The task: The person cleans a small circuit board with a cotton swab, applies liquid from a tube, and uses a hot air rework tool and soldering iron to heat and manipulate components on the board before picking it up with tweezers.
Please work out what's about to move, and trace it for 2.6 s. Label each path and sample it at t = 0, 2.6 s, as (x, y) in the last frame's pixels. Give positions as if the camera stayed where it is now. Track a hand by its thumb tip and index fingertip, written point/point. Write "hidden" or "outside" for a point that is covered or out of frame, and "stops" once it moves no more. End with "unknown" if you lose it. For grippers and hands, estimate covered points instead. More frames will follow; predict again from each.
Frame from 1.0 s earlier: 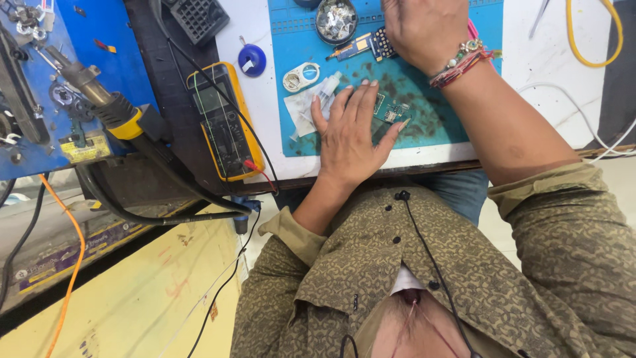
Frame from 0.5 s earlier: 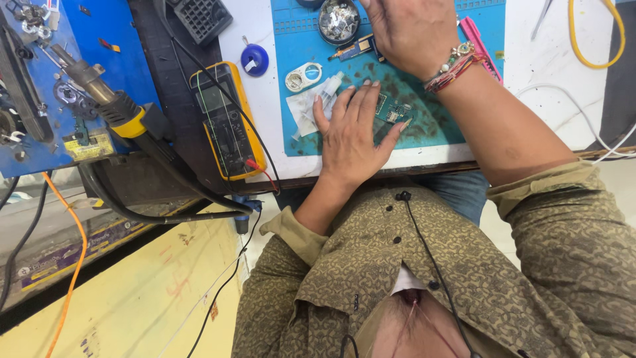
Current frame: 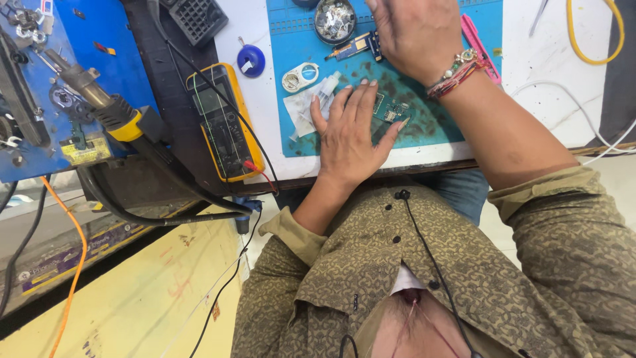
right hand: (382, 5)/(384, 2) (354, 11)/(357, 6)

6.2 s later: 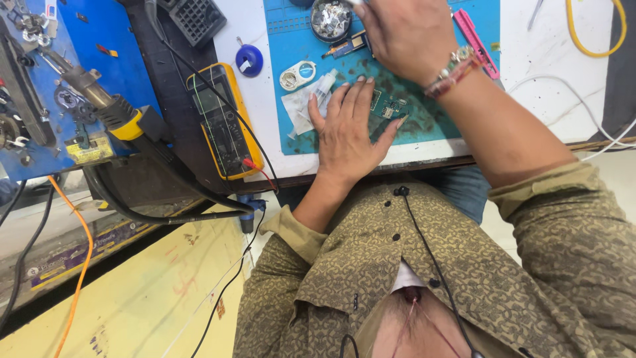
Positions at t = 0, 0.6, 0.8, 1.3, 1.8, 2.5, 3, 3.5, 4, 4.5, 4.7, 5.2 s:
white and pink cleaning brush: (356, 3) (404, 102) (403, 102) (405, 100) (398, 101) (414, 104) (409, 105) (404, 105) (399, 105) (401, 107) (401, 104) (399, 116)
right hand: (370, 16)/(372, 11) (411, 111)/(411, 102) (411, 109)/(410, 100) (411, 107)/(408, 99) (409, 108)/(405, 100) (426, 114)/(422, 106) unknown

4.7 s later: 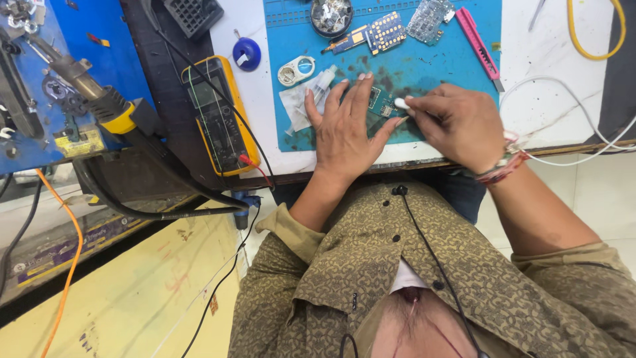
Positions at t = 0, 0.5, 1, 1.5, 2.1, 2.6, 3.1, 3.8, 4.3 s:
white and pink cleaning brush: (401, 102) (400, 115) (405, 93) (397, 83) (397, 89) (401, 93) (393, 80) (394, 79) hidden
left hand: (398, 122)/(367, 75) (403, 127)/(368, 79) (393, 120)/(377, 89) stops
right hand: (410, 112)/(408, 102) (414, 122)/(407, 110) (418, 107)/(411, 95) (408, 99)/(403, 89) (412, 106)/(404, 94) (413, 107)/(406, 95) (409, 99)/(403, 89) (407, 92)/(403, 85) (379, 7)/(374, 3)

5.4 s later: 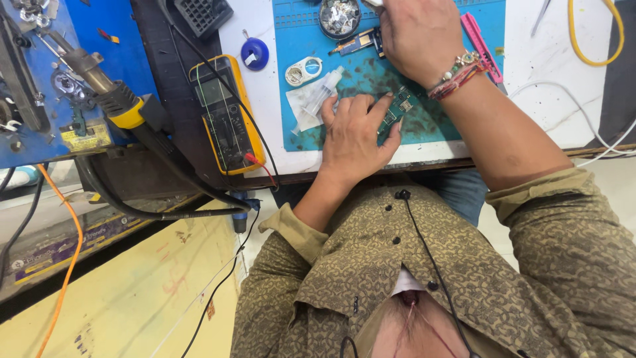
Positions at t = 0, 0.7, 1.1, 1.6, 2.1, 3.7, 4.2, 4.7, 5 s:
white and pink cleaning brush: (375, 2) (370, 3) (372, 3) (370, 3) (368, 5) hidden (374, 11) (430, 88) (418, 103)

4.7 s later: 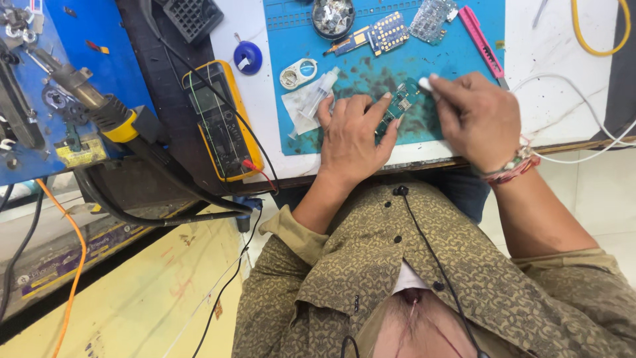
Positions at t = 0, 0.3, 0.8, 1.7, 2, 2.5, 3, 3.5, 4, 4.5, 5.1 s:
white and pink cleaning brush: (425, 84) (414, 99) (421, 91) (424, 95) (408, 86) (405, 85) (412, 95) (413, 96) (410, 99) (401, 98) (399, 99)
left hand: (396, 124)/(388, 96) (398, 123)/(390, 97) (397, 122)/(390, 97) (395, 122)/(388, 98) (394, 122)/(387, 100) (394, 121)/(387, 100) (394, 122)/(389, 100) (388, 124)/(390, 99) (404, 134)/(369, 84) (405, 135)/(369, 84) (405, 135)/(371, 79)
right hand: (434, 98)/(429, 82) (431, 111)/(427, 98) (430, 113)/(423, 98) (438, 109)/(432, 100) (427, 114)/(414, 96) (426, 115)/(414, 98) (428, 112)/(415, 94) (428, 110)/(421, 96) (425, 113)/(419, 105) (418, 109)/(404, 99) (416, 110)/(402, 98)

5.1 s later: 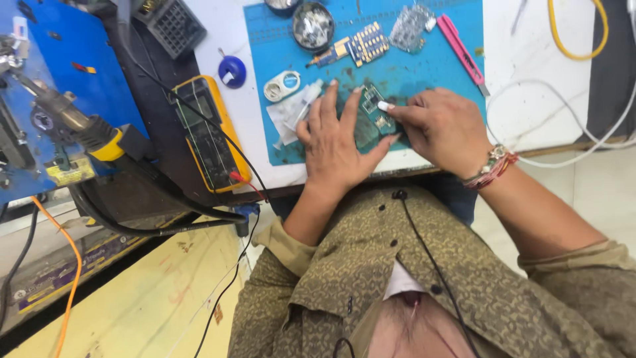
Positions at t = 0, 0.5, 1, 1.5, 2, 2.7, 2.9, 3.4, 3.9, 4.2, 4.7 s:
white and pink cleaning brush: (384, 105) (382, 102) (380, 99) (382, 100) (381, 96) (373, 100) (366, 91) (373, 94) (371, 90) (376, 81) (371, 87)
right hand: (401, 115)/(386, 105) (398, 114)/(382, 103) (396, 113)/(378, 99) (399, 112)/(381, 100) (398, 114)/(380, 100) (396, 114)/(375, 102) (399, 109)/(374, 98) (403, 101)/(376, 97) (403, 94)/(375, 93) (401, 91)/(380, 88) (396, 98)/(374, 94)

